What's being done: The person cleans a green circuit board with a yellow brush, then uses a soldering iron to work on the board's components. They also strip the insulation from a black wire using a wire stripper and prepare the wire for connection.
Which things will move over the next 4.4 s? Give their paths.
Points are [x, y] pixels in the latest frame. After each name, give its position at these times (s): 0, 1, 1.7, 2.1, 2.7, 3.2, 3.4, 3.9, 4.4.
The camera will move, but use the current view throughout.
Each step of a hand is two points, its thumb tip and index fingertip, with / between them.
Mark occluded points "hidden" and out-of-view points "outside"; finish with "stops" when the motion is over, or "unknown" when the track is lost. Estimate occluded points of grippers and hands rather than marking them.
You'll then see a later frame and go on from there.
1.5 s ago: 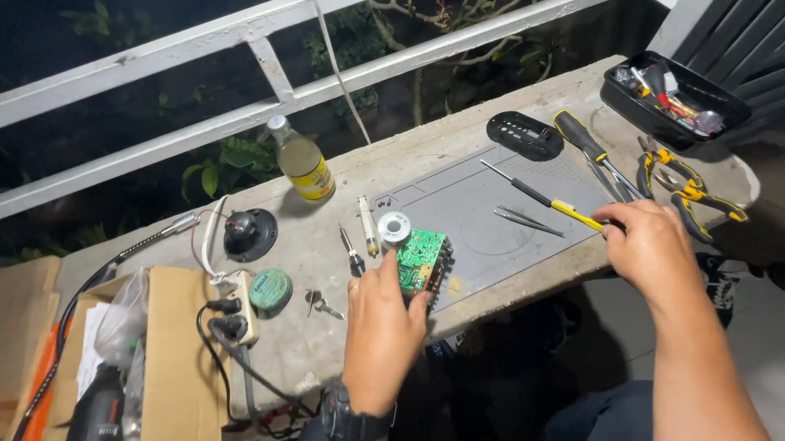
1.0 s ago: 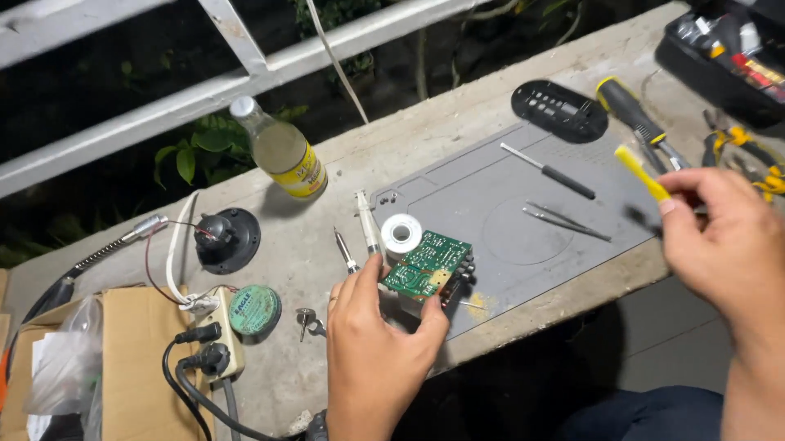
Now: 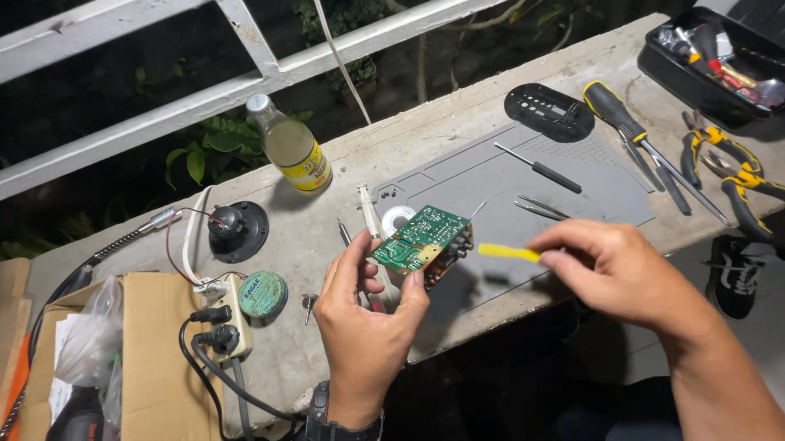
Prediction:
green circuit board: [422, 241] [407, 243] [452, 272] [469, 280] [441, 266] [445, 270] [453, 278] [459, 284] [450, 282]
yellow brush: [515, 254] [505, 235] [513, 230] [511, 253] [495, 243] [500, 257] [499, 263] [494, 263] [483, 278]
left hand: [417, 277]/[368, 233] [405, 276]/[352, 235] [471, 301]/[452, 254] [489, 320]/[496, 270] [463, 297]/[406, 228] [465, 304]/[407, 235] [469, 306]/[421, 247] [476, 310]/[425, 247] [478, 318]/[409, 233]
right hand: [548, 258]/[526, 254] [526, 246]/[525, 238] [535, 244]/[519, 239] [538, 261]/[518, 258] [522, 261]/[509, 254] [531, 271]/[512, 264] [528, 276]/[510, 268] [522, 277]/[505, 269] [512, 289]/[494, 283]

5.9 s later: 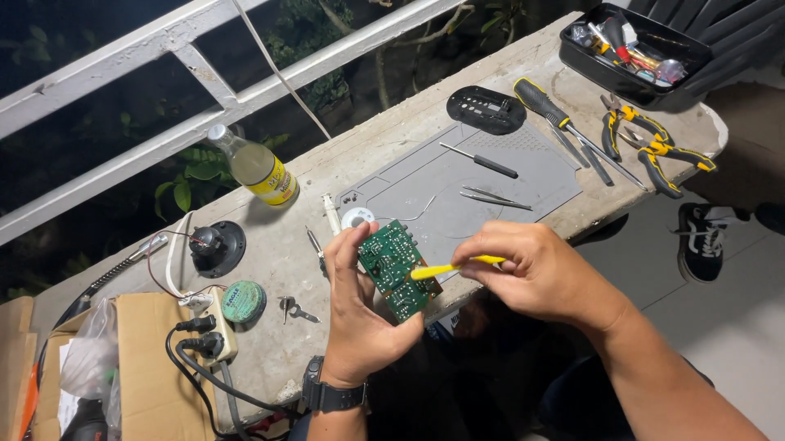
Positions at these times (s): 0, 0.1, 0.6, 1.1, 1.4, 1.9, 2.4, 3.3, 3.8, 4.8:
green circuit board: [397, 268] [398, 269] [387, 267] [390, 267] [388, 266] [393, 266] [400, 264] [386, 252] [390, 250] [410, 277]
yellow brush: [449, 267] [458, 265] [478, 241] [431, 279] [428, 276] [438, 278] [427, 281] [500, 196] [503, 210] [503, 210]
metal tweezers: [495, 198] [495, 198] [495, 198] [495, 198] [495, 198] [495, 198] [495, 198] [495, 198] [485, 198] [463, 272]
left hand: [430, 299]/[367, 224] [433, 298]/[367, 224] [412, 294]/[353, 223] [412, 299]/[361, 225] [411, 299]/[362, 222] [408, 300]/[365, 223] [422, 298]/[371, 221] [362, 287]/[369, 212] [340, 252]/[400, 212] [361, 282]/[428, 229]
right hand: [459, 271]/[452, 268] [468, 269]/[461, 265] [490, 245]/[482, 237] [457, 278]/[450, 271] [460, 273]/[453, 265] [462, 273]/[459, 269] [452, 277]/[443, 269] [529, 192]/[525, 186] [506, 205]/[504, 200] [477, 273]/[479, 267]

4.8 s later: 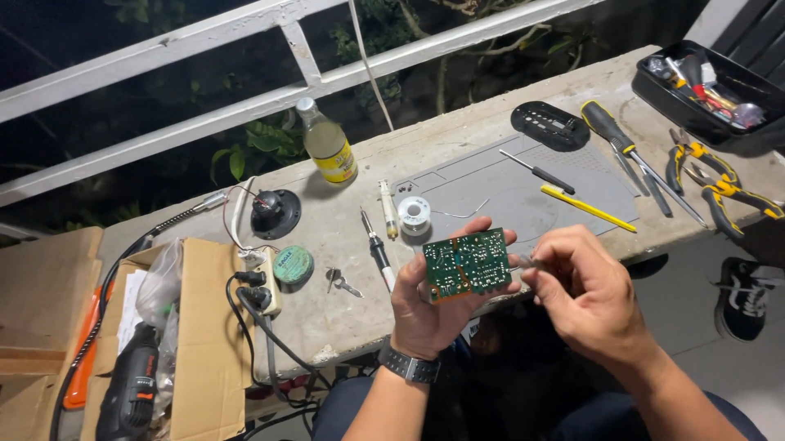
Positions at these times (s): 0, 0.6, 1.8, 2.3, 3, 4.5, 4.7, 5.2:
green circuit board: [466, 263] [478, 267] [497, 276] [497, 287] [495, 290] [505, 292] [503, 287] [488, 289]
metal tweezers: [527, 262] [490, 307] [525, 306] [521, 319] [505, 323] [511, 312] [517, 314] [522, 338]
left hand: [423, 259]/[488, 223] [440, 251]/[503, 234] [490, 301]/[522, 240] [470, 262]/[524, 254] [456, 251]/[534, 264] [498, 290]/[532, 245] [484, 257]/[528, 259] [445, 253]/[532, 259]
right hand: [531, 272]/[534, 266] [507, 307]/[500, 305] [509, 321]/[522, 321] [539, 334]/[529, 323] [526, 325]/[512, 316] [518, 315]/[511, 313] [531, 326]/[525, 310] [538, 343]/[530, 326]

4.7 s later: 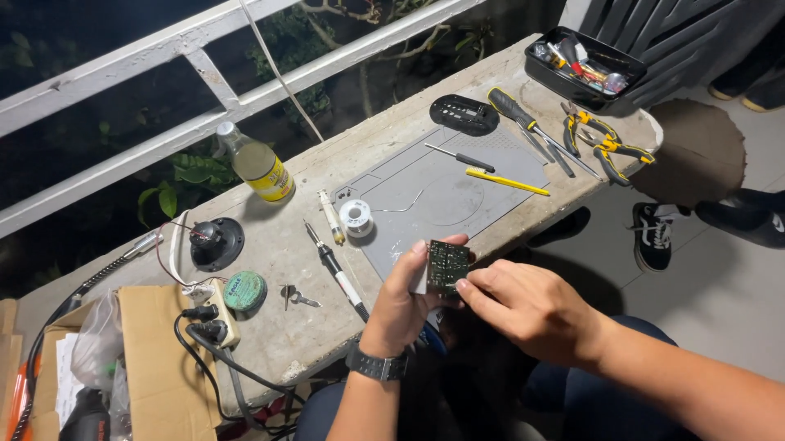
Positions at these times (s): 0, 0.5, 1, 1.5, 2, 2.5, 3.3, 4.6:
metal tweezers: [451, 287] [462, 300] [438, 302] hidden hidden hidden hidden [551, 220]
left hand: [423, 244]/[464, 239] [388, 248]/[466, 238] [393, 259]/[468, 241] [423, 257]/[467, 238] [432, 259]/[458, 234] [427, 257]/[450, 224] [420, 243]/[443, 237] [391, 254]/[475, 241]
right hand: [474, 297]/[466, 284] [479, 310]/[470, 296] [460, 314]/[449, 301] [465, 308]/[455, 294] [464, 306]/[455, 292] [456, 303]/[447, 290] [449, 290]/[445, 287] [555, 233]/[553, 219]

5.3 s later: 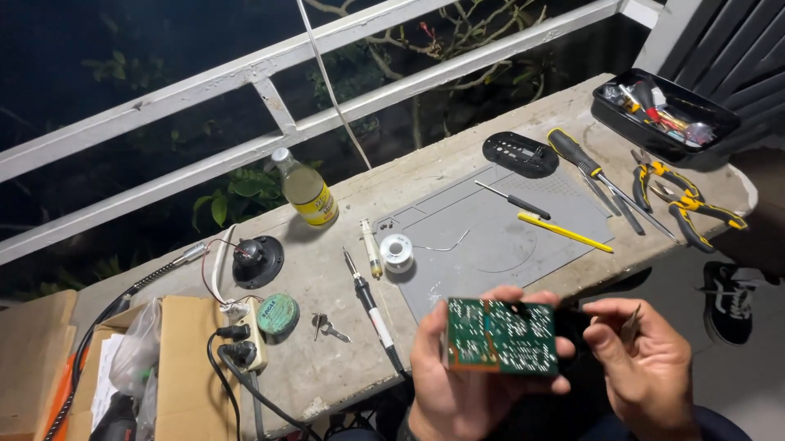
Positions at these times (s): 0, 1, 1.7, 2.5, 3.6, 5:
green circuit board: [500, 337] [521, 316] [521, 323] [500, 335] [475, 311] [465, 307]
yellow brush: [565, 233] [565, 233] [565, 233] [565, 233] [559, 251] [520, 305]
metal tweezers: [633, 321] [581, 295] [584, 297] [545, 316] [529, 250] [529, 250]
left hand: [444, 303]/[519, 294] [466, 290]/[531, 305] [478, 299]/[527, 315] [462, 306]/[502, 293] [457, 284]/[477, 296] [456, 282]/[459, 278]
right hand: [593, 328]/[593, 311] [572, 299]/[550, 313] [571, 300]/[550, 319] [527, 320]/[513, 332] [602, 270]/[578, 253] [549, 312]/[539, 311]

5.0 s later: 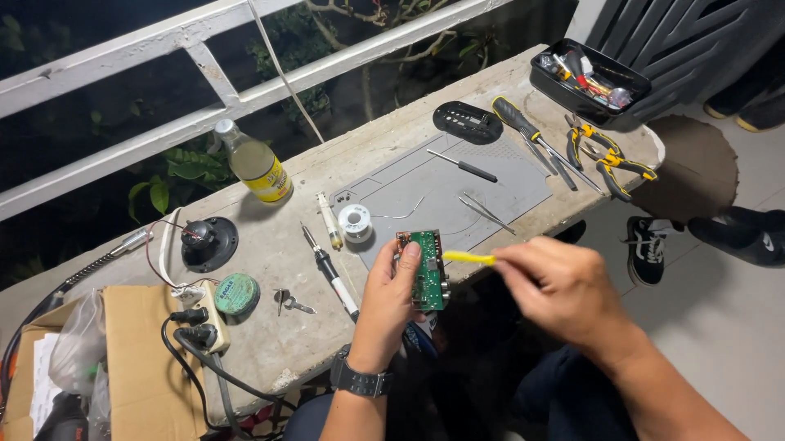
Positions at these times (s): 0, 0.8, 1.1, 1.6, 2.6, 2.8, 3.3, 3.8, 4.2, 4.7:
green circuit board: [423, 269] [416, 275] [435, 283] [460, 255] [449, 253] [433, 257] stops
yellow brush: [472, 258] [509, 184] [522, 199] stops
left hand: [413, 244]/[416, 242] [383, 239]/[452, 238] [401, 232]/[466, 253] [436, 254]/[424, 239] [430, 292]/[446, 239] [459, 273]/[452, 263] [307, 414]/[275, 378] [294, 430]/outside [347, 413]/[337, 381] outside
right hand: [498, 262]/[489, 262] [525, 189]/[526, 181] [472, 247]/[454, 224] [483, 233]/[476, 217] [488, 225]/[485, 216] [476, 235]/[474, 225] [422, 293]/[418, 284] [407, 327]/[401, 320] [455, 347]/[447, 344] outside

